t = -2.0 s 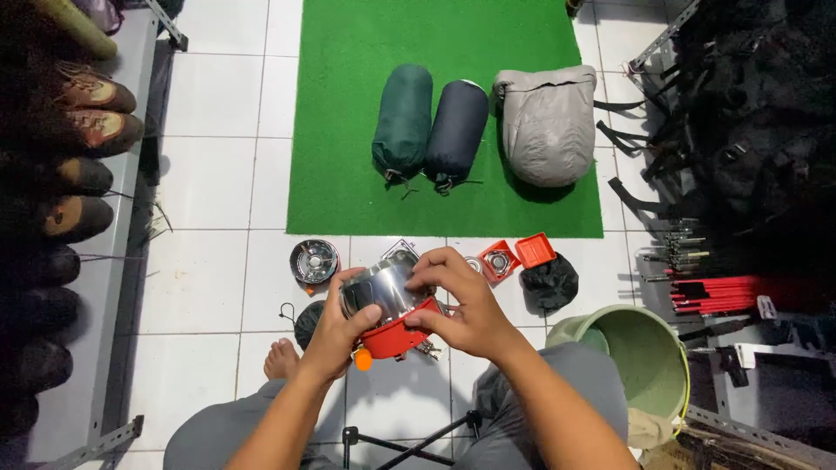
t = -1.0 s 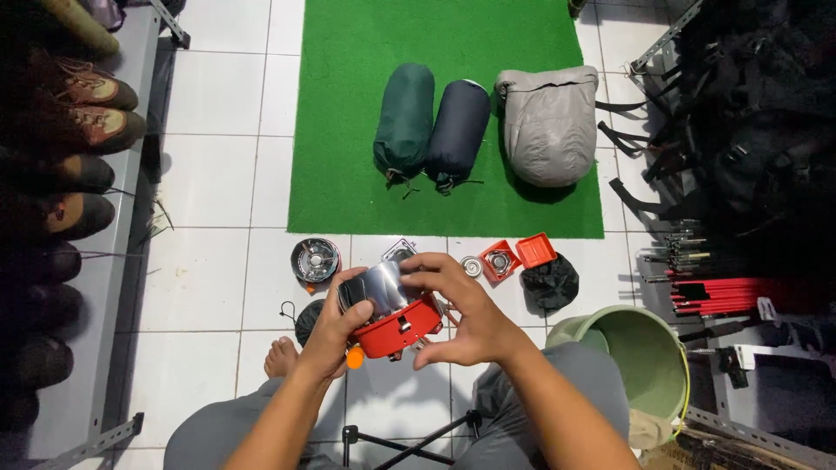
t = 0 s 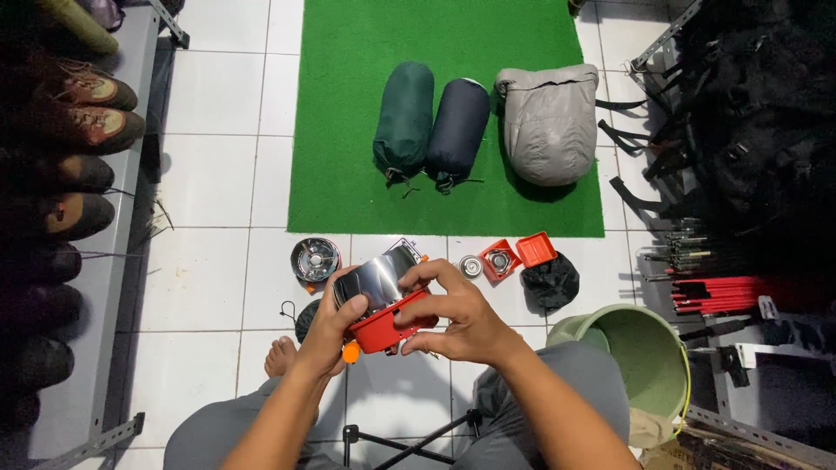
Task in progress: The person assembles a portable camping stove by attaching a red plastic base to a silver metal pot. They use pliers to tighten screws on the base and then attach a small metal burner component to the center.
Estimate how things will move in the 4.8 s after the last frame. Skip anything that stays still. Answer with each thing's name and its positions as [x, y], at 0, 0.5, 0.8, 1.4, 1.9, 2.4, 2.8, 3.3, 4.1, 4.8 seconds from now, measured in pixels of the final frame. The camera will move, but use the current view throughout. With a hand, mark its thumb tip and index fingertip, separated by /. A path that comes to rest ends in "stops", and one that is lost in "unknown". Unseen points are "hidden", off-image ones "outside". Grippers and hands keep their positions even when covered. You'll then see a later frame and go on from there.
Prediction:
left hand: [366, 298]/[363, 271] [376, 308]/[368, 268] [367, 310]/[364, 267] [370, 312]/[367, 267] [362, 303]/[366, 269] [363, 311]/[360, 264] [360, 318]/[358, 266] [360, 316]/[360, 264] [344, 310]/[345, 261] [350, 317]/[348, 262]
right hand: [400, 350]/[399, 320] [411, 344]/[401, 317] [404, 357]/[399, 323] [406, 370]/[398, 305] [406, 367]/[403, 294] [396, 356]/[402, 317] [394, 359]/[400, 323] [396, 363]/[399, 321] [395, 343]/[405, 343] [402, 346]/[404, 340]

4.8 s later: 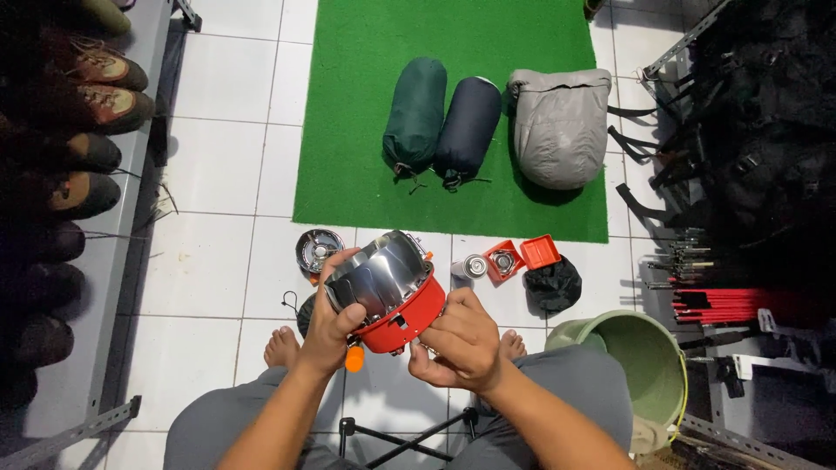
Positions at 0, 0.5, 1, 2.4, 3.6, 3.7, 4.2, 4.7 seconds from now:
red and silver camping stove: [384, 292] [384, 292] [406, 319] [404, 293] [415, 309] stops
left hand: [362, 309]/[359, 254] [358, 304]/[357, 251] [381, 312]/[355, 248] [358, 327]/[363, 310] [370, 320]/[379, 310] [372, 321]/[380, 312] [379, 327]/[386, 319] [373, 325]/[379, 317]
right hand: [414, 340]/[416, 335] [412, 346]/[423, 338] [437, 314]/[406, 261] [409, 344]/[403, 291] [422, 334]/[419, 310] [423, 336]/[420, 316] [429, 338]/[425, 321] [425, 340]/[426, 309]

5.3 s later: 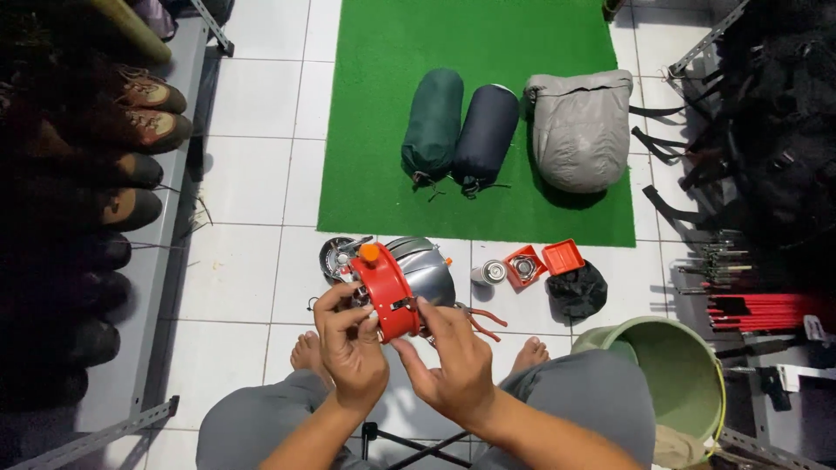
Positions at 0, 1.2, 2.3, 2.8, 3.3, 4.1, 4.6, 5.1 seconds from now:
left hand: [366, 317]/[367, 310] [381, 326]/[383, 321] [379, 332]/[379, 330] [380, 331]/[379, 329] stops
right hand: [395, 338]/[423, 302] [431, 332]/[433, 306] [430, 339]/[432, 314] [432, 335]/[426, 314] [438, 335]/[416, 316] [443, 328]/[423, 312] [436, 332]/[425, 320] [447, 332]/[417, 317]

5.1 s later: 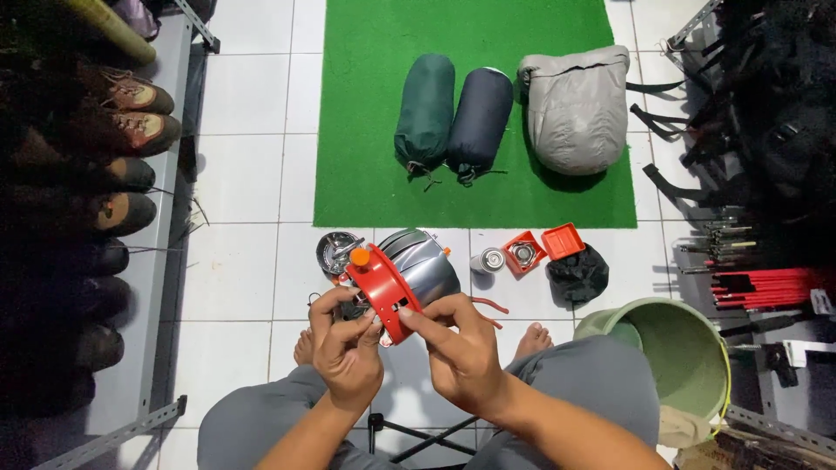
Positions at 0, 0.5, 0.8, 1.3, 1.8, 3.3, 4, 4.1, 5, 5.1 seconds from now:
red and silver camping stove: [401, 282] [399, 280] [404, 274] [405, 270] [396, 277] [380, 298] [386, 295] [390, 292] [387, 312] [384, 314]
left hand: [369, 321]/[372, 320] [365, 321]/[368, 318] [371, 322]/[366, 318] [324, 293]/[345, 279] [330, 305]/[376, 272] [365, 342]/[388, 306] [364, 334]/[388, 306] [376, 334]/[359, 255] [390, 338]/[364, 276] [387, 341]/[358, 282]
right hand: [439, 326]/[407, 312] [421, 323]/[431, 285] [431, 316]/[427, 287] [445, 297]/[417, 286] [446, 279]/[427, 280] [426, 327]/[431, 319] [427, 328]/[435, 326] [426, 326]/[434, 324] [430, 318]/[427, 312] [428, 318]/[425, 312]

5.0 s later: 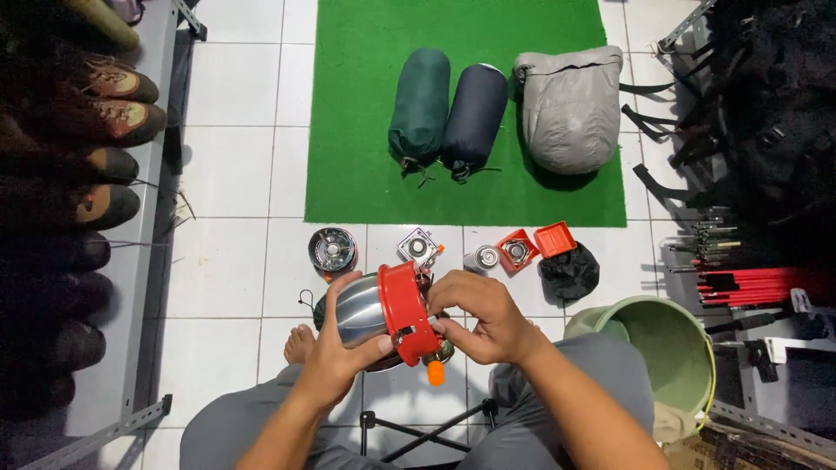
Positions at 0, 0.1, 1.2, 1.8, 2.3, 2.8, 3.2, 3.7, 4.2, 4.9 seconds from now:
red and silver camping stove: [389, 315] [386, 316] [394, 334] [415, 360] [414, 354] [419, 356] [416, 351] [412, 342] [370, 326] [331, 320]
left hand: [392, 341]/[363, 277] [388, 344]/[357, 283] [378, 359]/[367, 301] [415, 407]/[388, 297] [424, 385]/[405, 313] [422, 390]/[412, 317] [424, 388]/[405, 310] [422, 377]/[396, 303] [396, 357]/[351, 293] [339, 346]/[308, 293]
right hand: [435, 321]/[432, 315] [433, 321]/[429, 314] [439, 320]/[434, 319] [434, 344]/[433, 351] [438, 332]/[432, 338] [440, 340]/[433, 342] [441, 340]/[432, 341] [440, 333]/[422, 322] [475, 306]/[469, 297] [450, 312]/[448, 313]

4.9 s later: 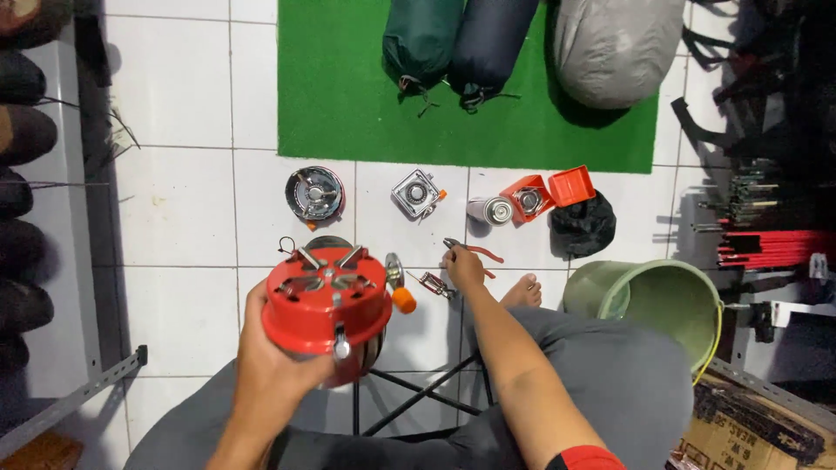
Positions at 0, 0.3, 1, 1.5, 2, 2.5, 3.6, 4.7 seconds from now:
red and silver camping stove: [327, 311] [317, 315] [341, 313] [381, 312] [407, 312] [400, 311] [394, 309] [398, 317]
left hand: [340, 348]/[295, 274] [338, 352]/[284, 285] [361, 349]/[313, 280] [408, 349]/[338, 269] [431, 339]/[367, 262] [419, 341]/[356, 265] stops
right hand: [450, 260]/[448, 261] [438, 252]/[440, 252] [417, 258]/[416, 262] [474, 276]/[469, 266] [456, 326]/[464, 321] [449, 327]/[455, 317] [446, 327]/[460, 327] [452, 339]/[442, 326]

